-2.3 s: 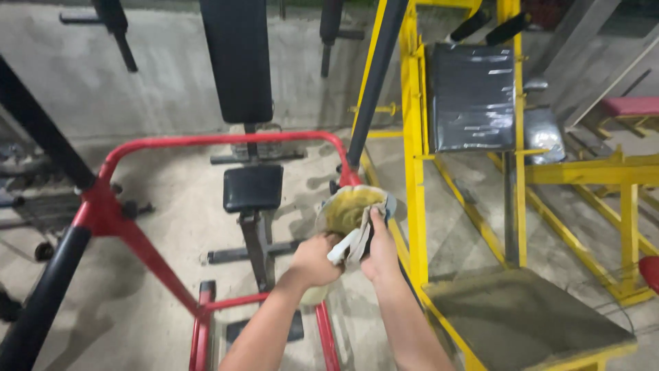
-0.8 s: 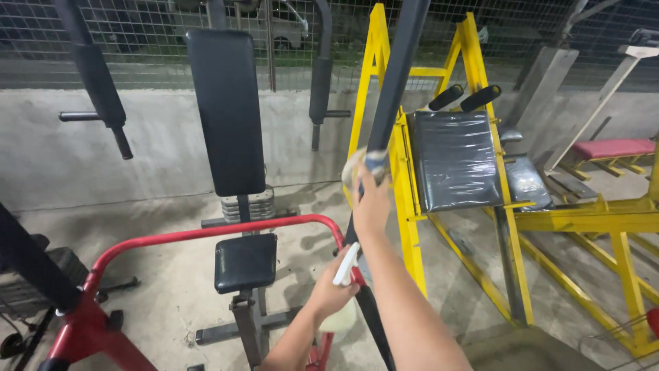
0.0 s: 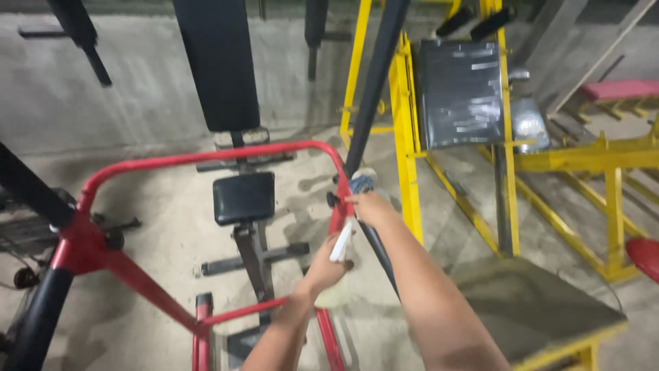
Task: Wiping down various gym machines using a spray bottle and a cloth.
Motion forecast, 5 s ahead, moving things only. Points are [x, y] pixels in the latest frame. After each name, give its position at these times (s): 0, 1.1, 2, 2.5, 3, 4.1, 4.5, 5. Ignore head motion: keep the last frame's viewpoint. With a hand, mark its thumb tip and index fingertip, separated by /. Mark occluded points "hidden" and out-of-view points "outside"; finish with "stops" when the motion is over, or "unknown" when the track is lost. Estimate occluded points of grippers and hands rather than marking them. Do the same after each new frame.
spray bottle with white nozzle: [336, 264] [337, 361] outside outside outside [82, 247] [36, 237] [172, 214]
yellow and blue cleaning cloth: [361, 185] [391, 289] outside outside [101, 344] outside outside outside
left hand: [350, 267]/[352, 234] [355, 366]/[354, 322] outside outside outside [73, 231]/[53, 212] [48, 226]/[12, 194] [174, 217]/[168, 202]
right hand: [357, 206]/[348, 200] [377, 308]/[397, 295] outside outside [134, 339]/[112, 322] outside outside outside

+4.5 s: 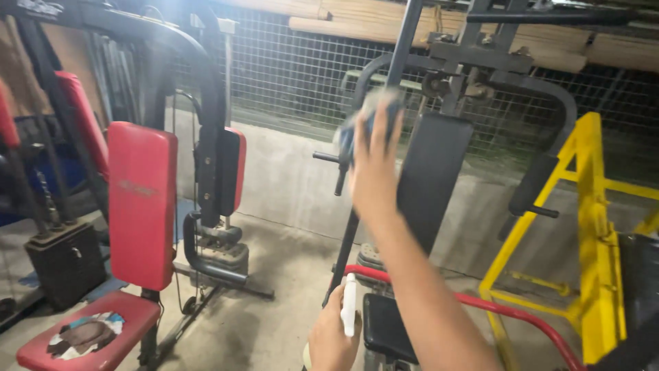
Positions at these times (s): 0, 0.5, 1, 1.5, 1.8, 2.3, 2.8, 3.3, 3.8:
spray bottle with white nozzle: [345, 322] [374, 325] [372, 322] [353, 326] [344, 315] [335, 334] [333, 336] outside outside
yellow and blue cleaning cloth: [367, 126] [412, 63] [444, 15] [383, 163] [362, 219] [345, 265] [350, 290] [349, 360] outside
left hand: [355, 316]/[341, 282] [374, 328]/[375, 311] [369, 322]/[372, 308] [366, 321]/[351, 291] [359, 306]/[336, 281] [348, 316]/[332, 293] [339, 322]/[321, 295] outside/[292, 347] outside
right hand: [354, 163]/[361, 114] [404, 95]/[424, 37] outside [381, 152]/[391, 140] [352, 216]/[355, 210] [333, 274]/[339, 262] [330, 298]/[341, 294] outside outside

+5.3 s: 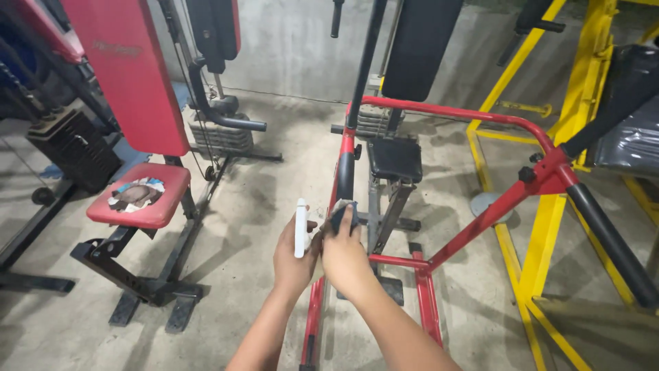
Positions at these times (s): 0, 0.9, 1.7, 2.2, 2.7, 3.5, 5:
spray bottle with white nozzle: [302, 233] [298, 211] [287, 211] [289, 259] [359, 350] outside outside
yellow and blue cleaning cloth: [340, 216] [333, 178] [357, 160] [348, 246] [438, 330] outside outside
left hand: [321, 237]/[304, 207] [307, 218]/[308, 189] [295, 215]/[306, 193] [299, 268]/[319, 265] [366, 367]/[388, 347] outside outside
right hand: [327, 248]/[330, 220] [348, 168]/[361, 154] [340, 176]/[344, 161] [363, 259]/[356, 240] [460, 368]/[459, 324] outside outside

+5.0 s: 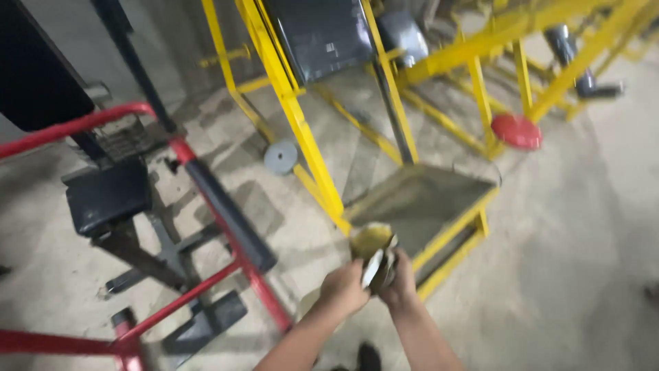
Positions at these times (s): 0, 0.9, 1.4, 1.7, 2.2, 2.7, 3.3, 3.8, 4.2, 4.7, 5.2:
spray bottle with white nozzle: [367, 278] [355, 189] [327, 131] [289, 110] [214, 78] [170, 72] [130, 94] [92, 105] [84, 121] [82, 131] [83, 138]
yellow and blue cleaning cloth: [375, 250] [363, 174] [340, 130] [301, 112] [222, 79] [169, 71] [131, 86] [105, 109] [82, 139] [56, 155] [24, 152]
left hand: [368, 283]/[361, 268] [365, 181]/[358, 183] [336, 134]/[329, 133] [293, 113]/[290, 113] [217, 76]/[213, 78] [177, 63]/[165, 61] [140, 85]/[127, 86] [98, 99]/[75, 99] [84, 115]/[67, 123] [79, 126]/[67, 139] [79, 136]/[69, 148]
right hand: [394, 245]/[379, 241] [367, 161]/[363, 166] [351, 115]/[342, 118] [307, 98]/[299, 102] [220, 67]/[217, 71] [167, 59]/[163, 66] [131, 74]/[124, 83] [97, 95]/[92, 109] [77, 132]/[77, 141] [87, 155]/[59, 162] [36, 160]/[15, 164]

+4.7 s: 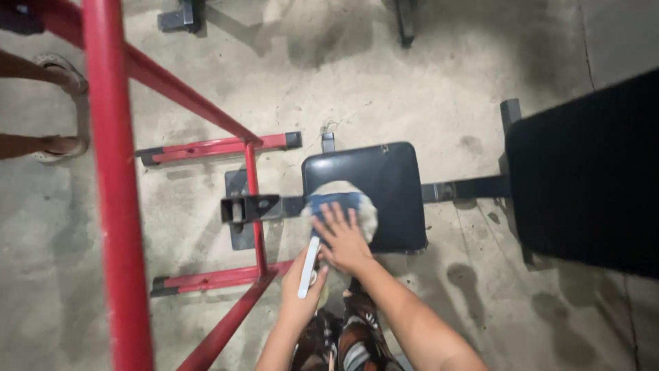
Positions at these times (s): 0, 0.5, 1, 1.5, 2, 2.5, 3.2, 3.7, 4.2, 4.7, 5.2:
spray bottle with white nozzle: [310, 272] [310, 264] [313, 261] [317, 261] [321, 262] [311, 269] [305, 274] [301, 268] [303, 267] [292, 270] [282, 279]
yellow and blue cleaning cloth: [341, 210] [394, 171] [358, 190] [346, 217] [367, 178] [398, 222] [367, 219] [400, 195] [377, 185] [361, 212] [285, 214]
left hand: [325, 272]/[313, 247] [324, 258]/[312, 237] [326, 255]/[315, 235] [328, 254]/[322, 233] [331, 255]/[325, 234] [323, 268]/[323, 241] [315, 269]/[315, 243] [310, 261]/[303, 239] [311, 260]/[305, 239] [304, 260]/[293, 242] [294, 270]/[284, 250]
right hand: [320, 243]/[319, 212] [373, 180]/[379, 157] [348, 213]/[337, 191] [328, 254]/[319, 225] [341, 192]/[346, 166] [378, 227]/[388, 207] [346, 234]/[351, 216] [387, 200]/[404, 183] [357, 204]/[360, 180] [343, 226]/[347, 203] [284, 218]/[279, 203]

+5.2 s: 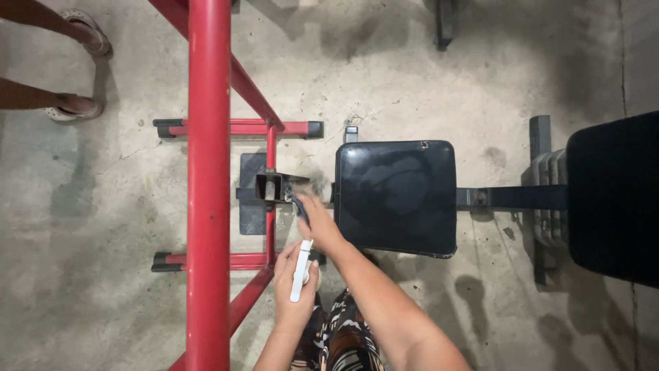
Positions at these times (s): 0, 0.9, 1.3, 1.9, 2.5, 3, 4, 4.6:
spray bottle with white nozzle: [301, 273] [312, 270] [320, 271] [337, 265] [400, 243] [406, 243] [407, 246] [398, 260]
yellow and blue cleaning cloth: [306, 203] [377, 208] [373, 220] [432, 168] [447, 198] [433, 243] [493, 204] [429, 234]
left hand: [313, 265]/[304, 243] [326, 265]/[319, 244] [335, 267]/[329, 243] [349, 260]/[347, 236] [413, 243]/[421, 222] [417, 248]/[429, 225] [417, 251]/[431, 227] [403, 267]/[419, 241]
right hand: [304, 208]/[301, 190] [398, 223]/[392, 211] [360, 259]/[359, 224] [417, 175]/[433, 156] [440, 219]/[447, 196] [432, 251]/[428, 233] [487, 234]/[495, 206] [429, 245]/[437, 229]

